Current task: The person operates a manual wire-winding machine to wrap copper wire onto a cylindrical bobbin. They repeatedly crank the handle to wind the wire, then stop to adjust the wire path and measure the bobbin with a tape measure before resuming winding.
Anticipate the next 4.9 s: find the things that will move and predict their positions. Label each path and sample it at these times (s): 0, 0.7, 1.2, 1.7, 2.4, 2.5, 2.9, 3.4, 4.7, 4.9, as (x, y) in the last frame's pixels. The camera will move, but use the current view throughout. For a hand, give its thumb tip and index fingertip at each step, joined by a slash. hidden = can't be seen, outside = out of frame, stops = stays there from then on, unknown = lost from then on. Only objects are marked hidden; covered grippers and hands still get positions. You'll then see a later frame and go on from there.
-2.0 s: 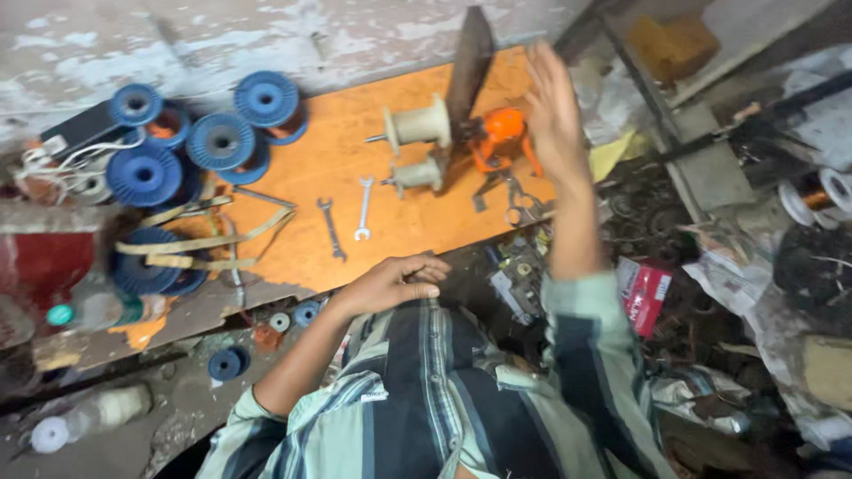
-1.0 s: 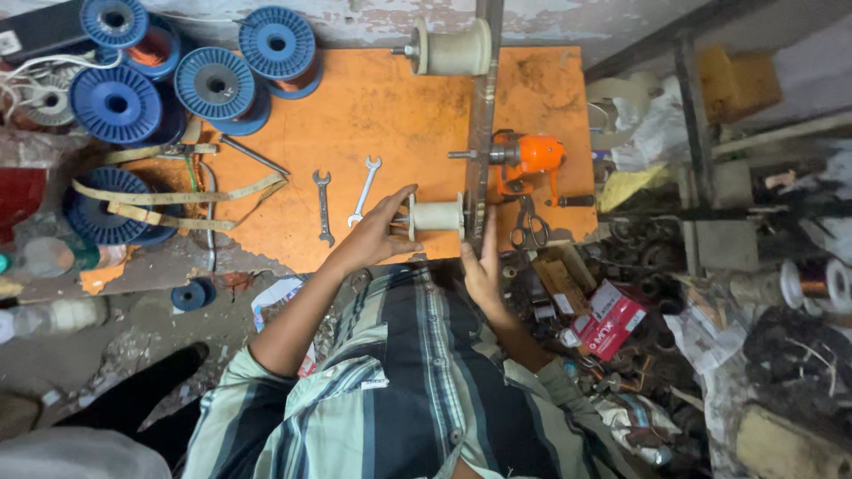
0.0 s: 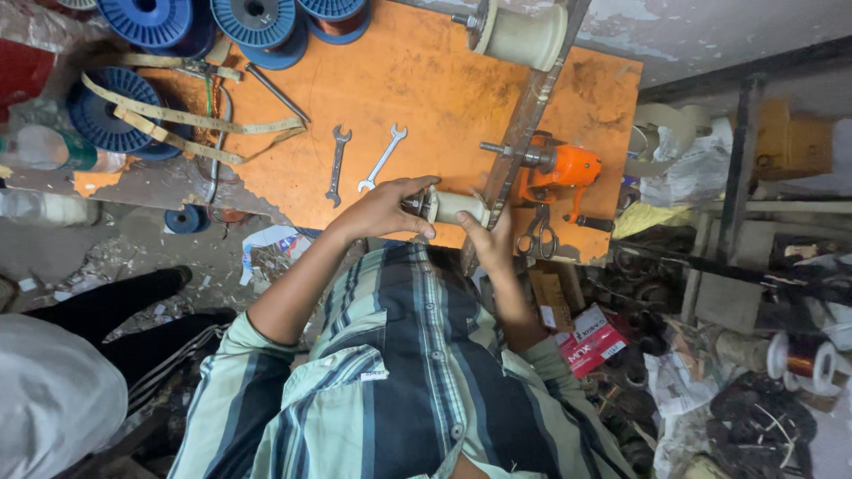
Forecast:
winder arm with two cream bobbins: (522, 133) (528, 122) (523, 121) (528, 125) (530, 123) (529, 124) (535, 126) stops
left hand: (431, 239)/(434, 179) (415, 204)/(421, 193) (414, 209)/(423, 199) (420, 211)/(427, 203) (422, 223)/(426, 194) (425, 223)/(428, 189) (438, 218)/(445, 193) (433, 207)/(435, 204) (425, 214)/(421, 212) (426, 218)/(429, 200)
right hand: (460, 212)/(484, 177) (476, 214)/(476, 195) (472, 214)/(473, 194) (473, 216)/(478, 194) (475, 220)/(479, 196) (475, 219)/(479, 197) (484, 218)/(486, 193) (483, 219)/(487, 193) (470, 218)/(484, 195) (474, 218)/(485, 194)

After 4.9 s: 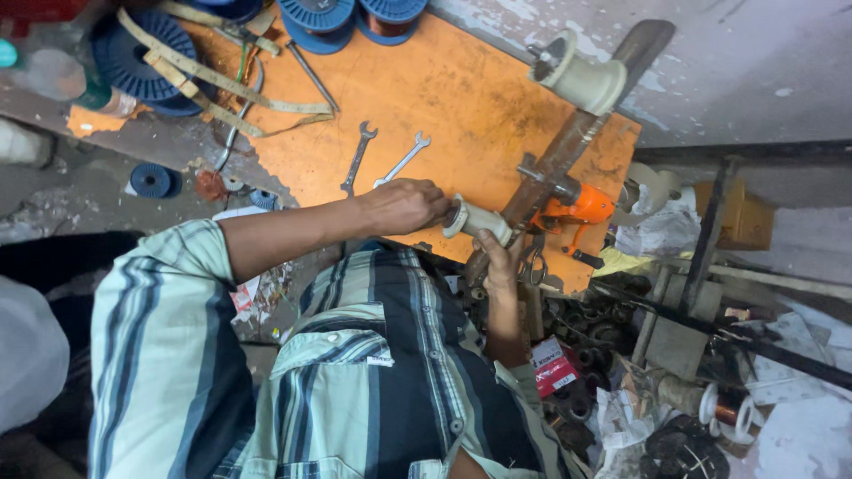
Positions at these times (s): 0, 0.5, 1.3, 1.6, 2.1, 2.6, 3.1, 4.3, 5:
winder arm with two cream bobbins: (560, 154) (564, 146) (561, 157) (557, 155) (563, 149) (560, 145) (572, 137) (561, 136) (558, 168)
left hand: (441, 221)/(447, 204) (453, 216)/(474, 191) (458, 208)/(457, 205) (451, 215)/(457, 205) (451, 205)/(453, 200) (450, 208)/(450, 199) (533, 126)/(549, 58) (555, 45)/(542, 52) (452, 222)/(461, 209)
right hand: (483, 231)/(496, 210) (490, 225)/(506, 205) (500, 228)/(512, 207) (500, 225)/(510, 208) (497, 221)/(510, 203) (495, 223)/(519, 198) (498, 226)/(516, 200) (476, 218)/(502, 199) (526, 231)/(508, 211)

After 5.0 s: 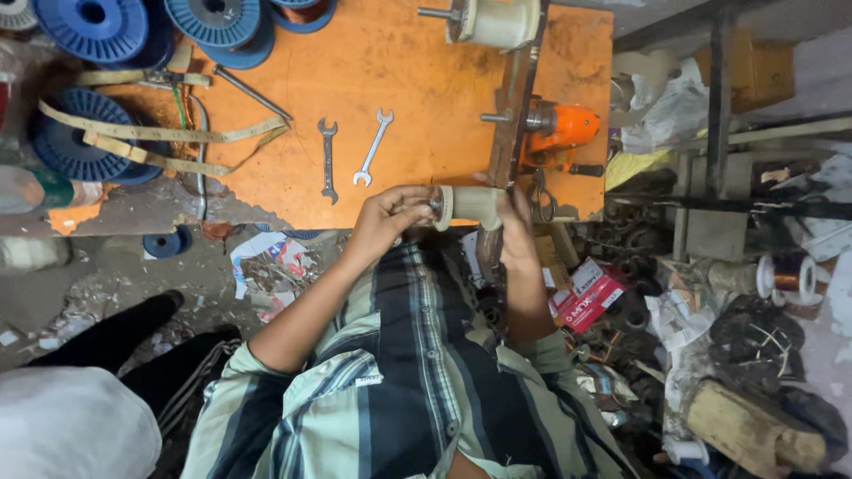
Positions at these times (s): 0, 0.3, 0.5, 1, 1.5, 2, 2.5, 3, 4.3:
winder arm with two cream bobbins: (513, 117) (511, 116) (509, 113) (506, 115) (514, 108) (547, 93) (548, 109) (505, 88) (481, 118)
yellowish measuring tape: (166, 133) (166, 133) (166, 133) (166, 133) (166, 133) (166, 133) (166, 133) (166, 133) (107, 174)
left hand: (423, 210)/(429, 193) (429, 209)/(422, 204) (430, 204)/(420, 214) (423, 213)/(419, 206) (416, 216)/(415, 195) (370, 198)/(363, 197) (412, 197)/(408, 181) (409, 199)/(407, 177) (95, 161)/(56, 167)
right hand: (500, 195)/(479, 179) (485, 199)/(481, 184) (480, 205)/(478, 184) (476, 207)/(477, 183) (487, 200)/(484, 184) (541, 210)/(512, 190) (504, 201)/(530, 172) (459, 210)/(473, 182) (458, 231)/(481, 219)

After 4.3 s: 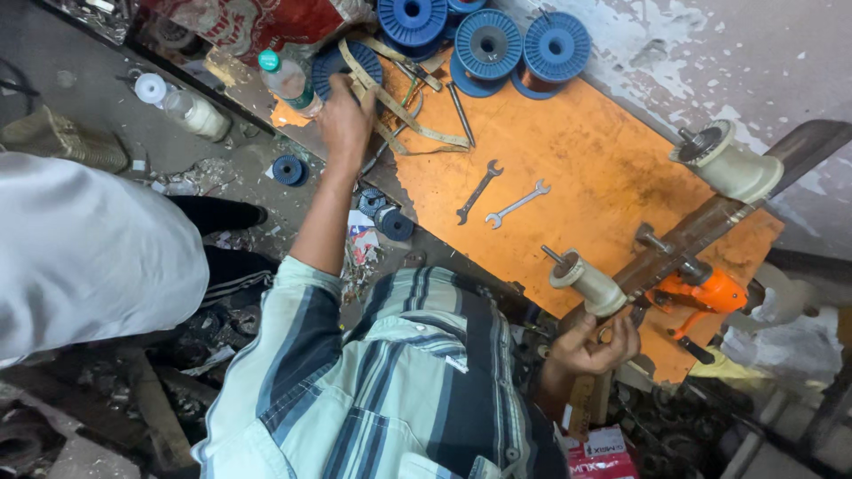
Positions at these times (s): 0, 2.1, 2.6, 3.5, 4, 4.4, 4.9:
winder arm with two cream bobbins: (686, 239) (729, 215) (729, 215) (729, 215) (729, 215) (707, 214) (706, 221)
yellowish measuring tape: (393, 106) (673, 194) (653, 202) (654, 199) (649, 195) (638, 199) (634, 206)
left hand: (369, 91)/(346, 80) (685, 89)/(688, 87) (528, 294)/(519, 291) (628, 210)/(628, 206) (624, 207)/(631, 199) (592, 214)/(588, 212) (609, 217)/(608, 214)
right hand: (592, 314)/(620, 317) (561, 293)/(558, 285) (557, 282)/(551, 275) (546, 288)/(542, 282) (586, 293)/(588, 287) (616, 265)/(617, 247) (598, 265)/(620, 248)

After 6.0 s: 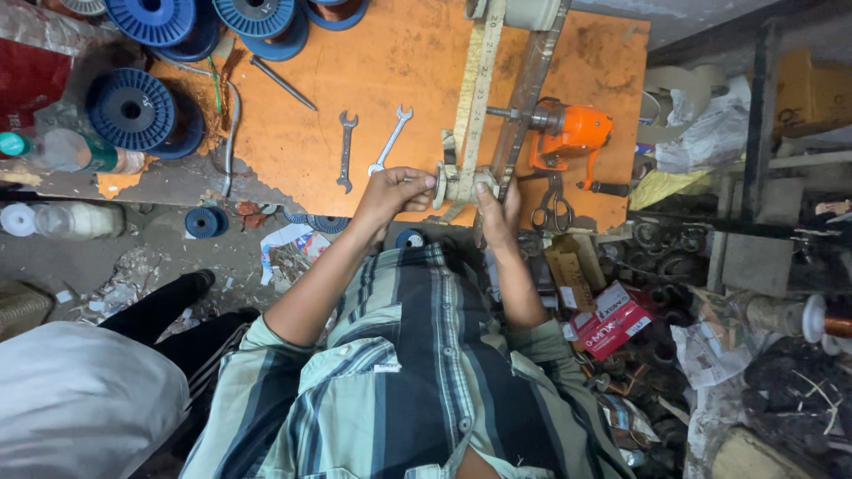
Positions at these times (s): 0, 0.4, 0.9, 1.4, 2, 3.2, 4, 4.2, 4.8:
winder arm with two cream bobbins: (524, 106) (524, 106) (520, 98) (523, 96) (525, 109) (573, 103) (568, 108) (571, 97) (566, 79)
yellowish measuring tape: (473, 113) (475, 115) (478, 108) (515, 87) stops
shiny silver wrench: (390, 141) (390, 141) (390, 141) (383, 131) (395, 151) (463, 204) (482, 179) (481, 166) (478, 136)
left hand: (428, 181)/(432, 184) (428, 192)/(432, 181) (433, 99)/(434, 79) (390, 168)/(387, 160) (390, 172)/(384, 168) (435, 220)/(435, 210) (485, 138)/(483, 143) (496, 201)/(492, 193) (473, 117)/(468, 107)
right hand: (482, 187)/(487, 169) (482, 190)/(487, 169) (491, 220)/(503, 176) (523, 207)/(489, 195) (510, 215)/(490, 209) (520, 195)/(527, 166) (516, 180)/(548, 150) (518, 176)/(538, 150) (526, 182)/(527, 164)

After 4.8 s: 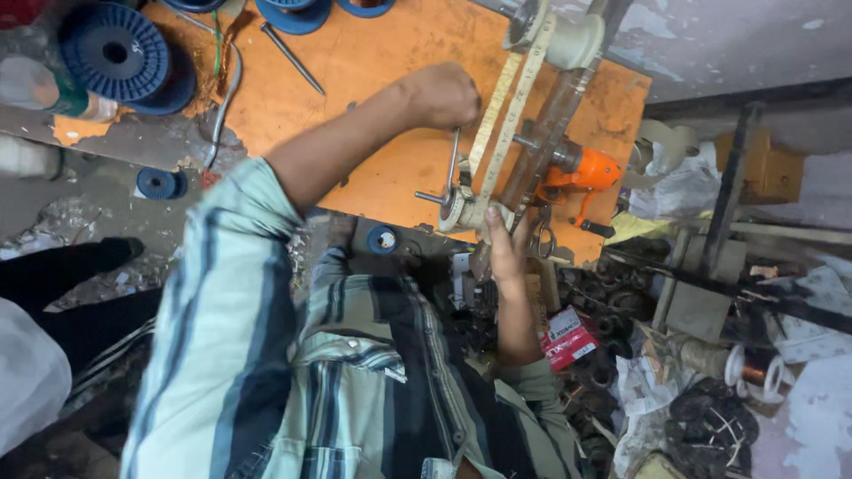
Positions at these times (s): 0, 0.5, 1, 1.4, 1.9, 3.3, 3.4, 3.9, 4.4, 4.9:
winder arm with two cream bobbins: (549, 126) (546, 121) (542, 110) (526, 126) (526, 131) (544, 120) (555, 113) (548, 117) (590, 114) (554, 165)
yellowish measuring tape: (503, 126) (503, 126) (503, 126) (503, 126) (503, 126) (503, 126) (503, 126) (503, 126) (503, 126) (490, 146)
shiny silver wrench: (453, 160) (417, 157) (369, 154) (382, 116) (390, 151) (413, 224) (418, 202) (440, 152) (401, 87) (403, 93)
left hand: (452, 131)/(449, 119) (449, 187)/(437, 176) (351, 156)/(347, 163) (362, 158)/(358, 125) (401, 142)/(401, 134) (415, 230)/(422, 222) (424, 201)/(426, 186) (460, 122)/(464, 114) (404, 110)/(376, 96) (479, 225)/(483, 212)
right hand: (494, 209)/(498, 191) (486, 203)/(509, 177) (485, 189)/(505, 161) (462, 198)/(500, 167) (460, 205)/(501, 174) (476, 208)/(509, 183) (481, 213)/(508, 187) (487, 216)/(504, 194) (514, 192)/(551, 176) (490, 226)/(486, 218)

